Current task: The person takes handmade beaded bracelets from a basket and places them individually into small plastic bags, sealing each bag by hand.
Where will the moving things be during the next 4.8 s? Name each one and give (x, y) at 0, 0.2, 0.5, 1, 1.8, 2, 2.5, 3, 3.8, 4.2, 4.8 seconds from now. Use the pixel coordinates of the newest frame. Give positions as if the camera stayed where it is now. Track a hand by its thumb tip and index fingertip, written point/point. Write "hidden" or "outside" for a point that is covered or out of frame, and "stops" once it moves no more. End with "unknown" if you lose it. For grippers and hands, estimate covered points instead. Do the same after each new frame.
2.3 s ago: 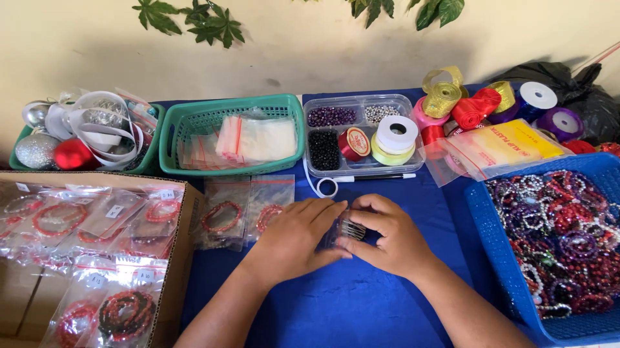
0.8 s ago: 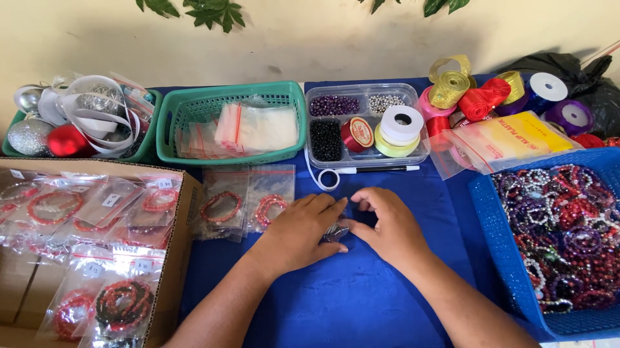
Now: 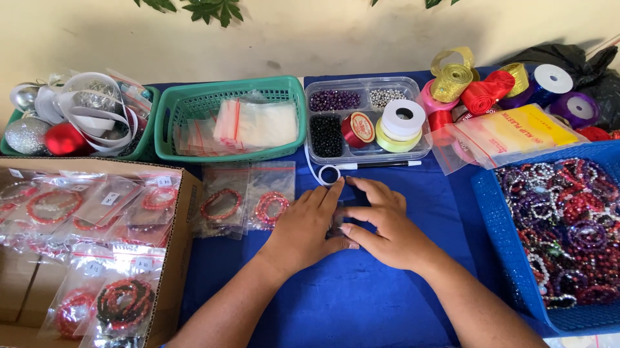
clear bag with black and white bracelet: (336, 222) (339, 221) (341, 218) (343, 225) (349, 242) (350, 243) (353, 245) (354, 245) (348, 245) (349, 243) (354, 240)
left hand: (354, 251)/(339, 179) (362, 252)/(336, 172) (342, 201)/(334, 182) (332, 202)/(324, 181) (344, 223)/(339, 206) (342, 226)/(345, 215) (338, 244)/(333, 211) (339, 245)/(327, 208) (336, 239)/(325, 208) (334, 233)/(326, 207) (340, 237)/(325, 209)
right hand: (349, 231)/(340, 217) (345, 226)/(340, 213) (361, 200)/(354, 198) (360, 203)/(361, 185) (363, 202)/(364, 194) (354, 222)/(356, 212) (350, 244)/(344, 203) (349, 239)/(344, 205) (345, 235)/(334, 211) (355, 227)/(344, 210) (377, 217)/(375, 209)

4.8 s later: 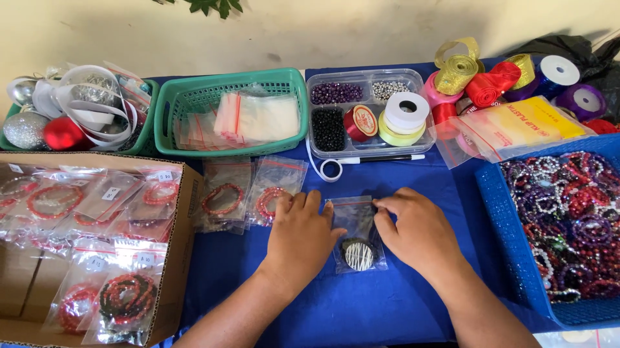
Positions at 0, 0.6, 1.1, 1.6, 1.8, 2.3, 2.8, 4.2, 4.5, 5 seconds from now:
clear bag with black and white bracelet: (355, 237) (358, 229) (346, 204) (277, 191) (277, 191) (282, 181) (284, 180) (284, 184) (286, 187) (268, 171)
left hand: (341, 235)/(326, 206) (351, 230)/(322, 207) (338, 206)/(328, 175) (262, 178)/(225, 141) (258, 178)/(227, 140) (290, 201)/(275, 175) (299, 189)/(279, 160) (300, 211)/(280, 168) (309, 225)/(275, 169) (329, 222)/(294, 165)
right hand: (378, 214)/(377, 205) (366, 205)/(371, 198) (377, 188)/(382, 172) (375, 191)/(380, 167) (374, 193)/(380, 168) (369, 196)/(374, 173) (369, 197)/(371, 176) (364, 201)/(365, 185) stops

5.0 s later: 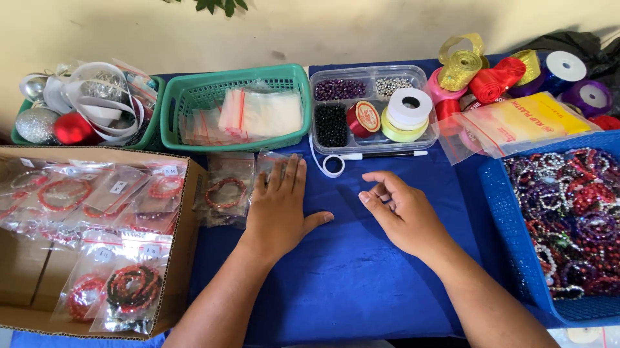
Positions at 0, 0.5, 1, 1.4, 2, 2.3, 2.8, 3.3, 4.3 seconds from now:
clear bag with black and white bracelet: (271, 164) (271, 186) stops
black beaded bracelet with orange bead: hidden hidden hidden hidden hidden (553, 241) (526, 205) (352, 194) (342, 192)
left hand: (330, 216)/(297, 159) (363, 223)/(356, 193) (361, 227)/(361, 197) (358, 225)/(366, 202) (361, 223)/(369, 198) (362, 224)/(369, 198) (365, 225)/(372, 201) (341, 190)/(342, 181) (308, 161)/(304, 151)
right hand: (363, 197)/(365, 181) (373, 190)/(373, 179) (389, 220)/(398, 204) (426, 253)/(439, 241) (543, 255)/(555, 245) (540, 236)/(542, 231) (553, 199)/(543, 191) (359, 190)/(360, 173) (350, 213)/(348, 202)

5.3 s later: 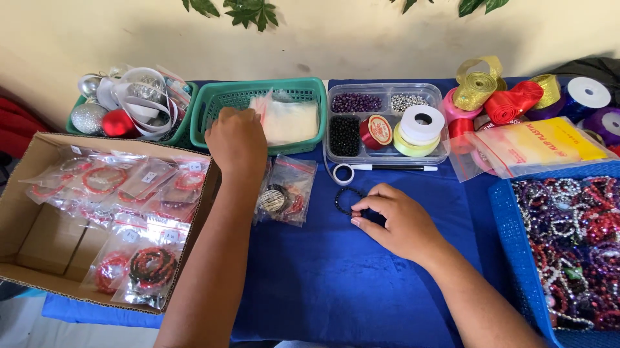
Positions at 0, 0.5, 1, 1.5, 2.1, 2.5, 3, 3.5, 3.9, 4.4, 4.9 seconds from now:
black beaded bracelet with orange bead: (350, 201) (349, 205) (349, 205) (349, 205) (349, 205) (349, 205) (349, 205) (356, 196) (369, 178) (365, 188) (356, 202)
small clear zip bag: hidden (347, 183) (343, 191) (341, 178) (344, 177) (357, 183) (346, 181) (332, 202) (341, 212) (340, 216) (342, 218)
left hand: (254, 115)/(249, 119) (335, 201)/(343, 192) (345, 200)/(346, 185) (355, 207)/(351, 194) (350, 206)/(344, 205) (352, 209)/(341, 204) (332, 190)/(333, 179) (330, 186)/(331, 186) (343, 195)/(342, 197) (342, 190)/(348, 199) (348, 201)/(349, 201)
right hand: (354, 223)/(355, 211) (356, 209)/(359, 195) (360, 204)/(359, 195) (357, 210)/(362, 205) (358, 203)/(362, 201) (375, 187)/(378, 185) (376, 185)/(376, 178) (361, 203)/(364, 191) (379, 188)/(381, 174) (384, 193)/(381, 184) (365, 209)/(365, 190)

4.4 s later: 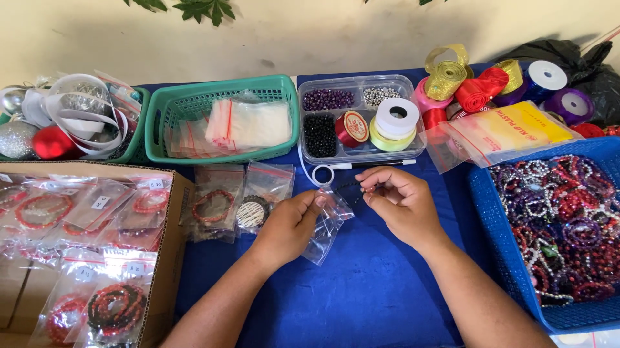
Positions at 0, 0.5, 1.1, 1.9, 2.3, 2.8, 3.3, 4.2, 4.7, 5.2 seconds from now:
black beaded bracelet with orange bead: (349, 193) (340, 209) (331, 221) (330, 228) (324, 235) (335, 226) (338, 235) (339, 252) stops
small clear zip bag: (325, 226) (328, 227) (331, 228) (329, 230) (329, 222) (342, 211) (341, 220) (338, 238) stops
left hand: (326, 198)/(332, 206) (332, 209)/(333, 208) (333, 208)/(334, 206) (335, 211)/(337, 206) (332, 206)/(334, 200) (342, 226)/(339, 205) (329, 203)/(329, 178) (326, 232)/(319, 209) (326, 224)/(317, 204) (320, 218)/(309, 203)
right hand: (368, 196)/(364, 188) (350, 214)/(349, 195) (350, 205)/(338, 203) (345, 216)/(331, 207) (346, 211)/(339, 206) (363, 188)/(365, 168) (358, 196)/(359, 185) (342, 225)/(330, 205) (337, 225)/(327, 204) (360, 218)/(355, 207)

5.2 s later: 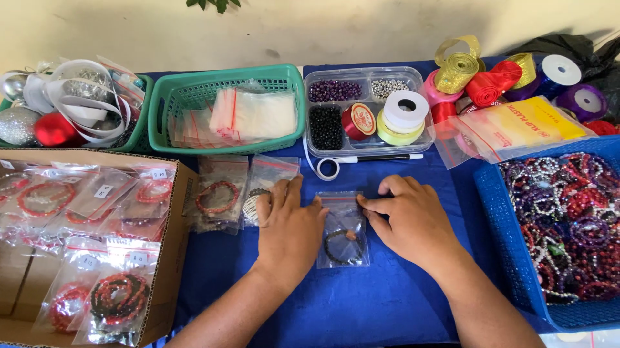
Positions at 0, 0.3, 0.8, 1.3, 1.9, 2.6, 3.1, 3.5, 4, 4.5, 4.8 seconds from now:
black beaded bracelet with orange bead: (343, 246) (355, 251) (347, 246) (344, 244) (285, 207) (275, 214) (332, 250) (339, 255) stops
small clear zip bag: (342, 230) (351, 234) (345, 231) (345, 232) (287, 191) (276, 197) (337, 231) (335, 240) stops
left hand: (325, 215)/(315, 199) (330, 217)/(314, 204) (336, 221)/(321, 201) (335, 220)/(324, 200) (283, 179)/(258, 148) (263, 180)/(241, 146) (332, 213)/(319, 185) (316, 189)/(312, 165) (316, 189)/(313, 174) (307, 187)/(316, 178) (315, 187)/(314, 183)
right hand: (367, 216)/(362, 204) (360, 211)/(370, 204) (356, 207)/(364, 202) (356, 210)/(356, 199) (357, 199)/(362, 168) (350, 205)/(357, 173) (364, 192)/(355, 176) (343, 196)/(330, 169) (342, 196)/(328, 172) (339, 186)/(335, 177) (338, 189)/(333, 180)

